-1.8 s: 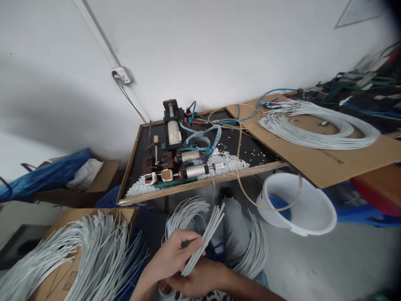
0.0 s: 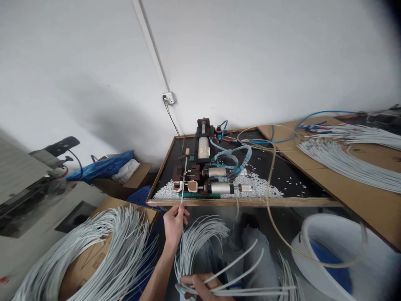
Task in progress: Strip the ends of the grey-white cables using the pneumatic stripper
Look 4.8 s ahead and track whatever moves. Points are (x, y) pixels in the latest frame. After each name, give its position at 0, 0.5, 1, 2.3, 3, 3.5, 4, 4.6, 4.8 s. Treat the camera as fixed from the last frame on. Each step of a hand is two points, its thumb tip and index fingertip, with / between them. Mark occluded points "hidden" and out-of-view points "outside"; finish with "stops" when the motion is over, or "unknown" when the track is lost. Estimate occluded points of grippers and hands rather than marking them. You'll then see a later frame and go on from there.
bundle of grey-white cables: hidden hidden (204, 286) hidden (202, 282) (201, 281) (211, 285) (215, 283) (214, 280)
grey-white cable: hidden hidden hidden hidden hidden hidden (236, 258) (229, 254) (228, 249)
left hand: (185, 203)/(188, 210) (185, 203)/(187, 209) (184, 216)/(184, 210) (184, 213)/(187, 212) (186, 208)/(188, 210) (186, 208)/(188, 206) (188, 218)/(189, 212) (220, 249)/(220, 264) (222, 256)/(223, 268)

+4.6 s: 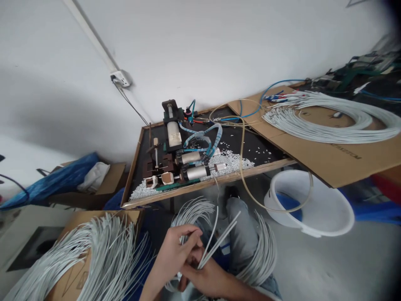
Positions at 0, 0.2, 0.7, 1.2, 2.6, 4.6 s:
bundle of grey-white cables: (202, 264) (200, 263) (186, 271) (186, 269) (191, 254) (178, 239)
grey-white cable: (213, 232) (210, 230) (160, 196) (159, 189) hidden hidden
grey-white cable: hidden hidden hidden hidden (198, 214) (164, 196)
left hand: (202, 233)/(205, 245) (205, 239)/(208, 249) (163, 201)/(168, 205) (162, 194)/(166, 197) (199, 224)/(204, 236) (164, 205)/(168, 199)
right hand: (174, 265)/(181, 284) (174, 265)/(180, 282) (183, 252)/(173, 264) (183, 251)/(174, 264) (176, 254)/(167, 268) (171, 270)/(161, 287)

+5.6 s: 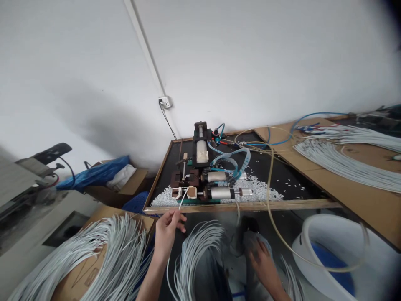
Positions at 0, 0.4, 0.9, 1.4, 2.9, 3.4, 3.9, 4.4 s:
bundle of grey-white cables: (190, 255) (190, 255) (190, 255) (190, 255) (190, 255) (190, 255) (190, 255) (210, 290)
grey-white cable: (180, 207) (180, 203) (182, 198) (181, 203) hidden hidden hidden hidden
left hand: (180, 209)/(182, 214) (181, 208)/(183, 211) (183, 203)/(184, 203) (182, 205)/(184, 206) (192, 273)/(190, 254) outside/(81, 295) (102, 295)/(98, 286) (203, 256)/(199, 235)
right hand: (250, 249)/(248, 240) (257, 259)/(255, 246) stops

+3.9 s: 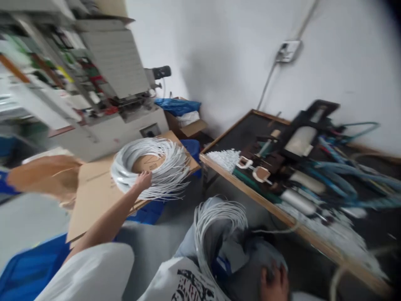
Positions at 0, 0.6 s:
left hand: (156, 180)/(156, 173) (224, 219)/(230, 205)
right hand: (266, 266)/(275, 256) (223, 247)/(226, 243)

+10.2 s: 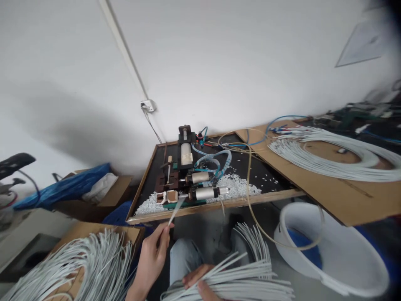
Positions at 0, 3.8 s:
grey-white cable: (172, 217) (203, 229)
left hand: (170, 230)/(175, 225) (191, 257)/(198, 245)

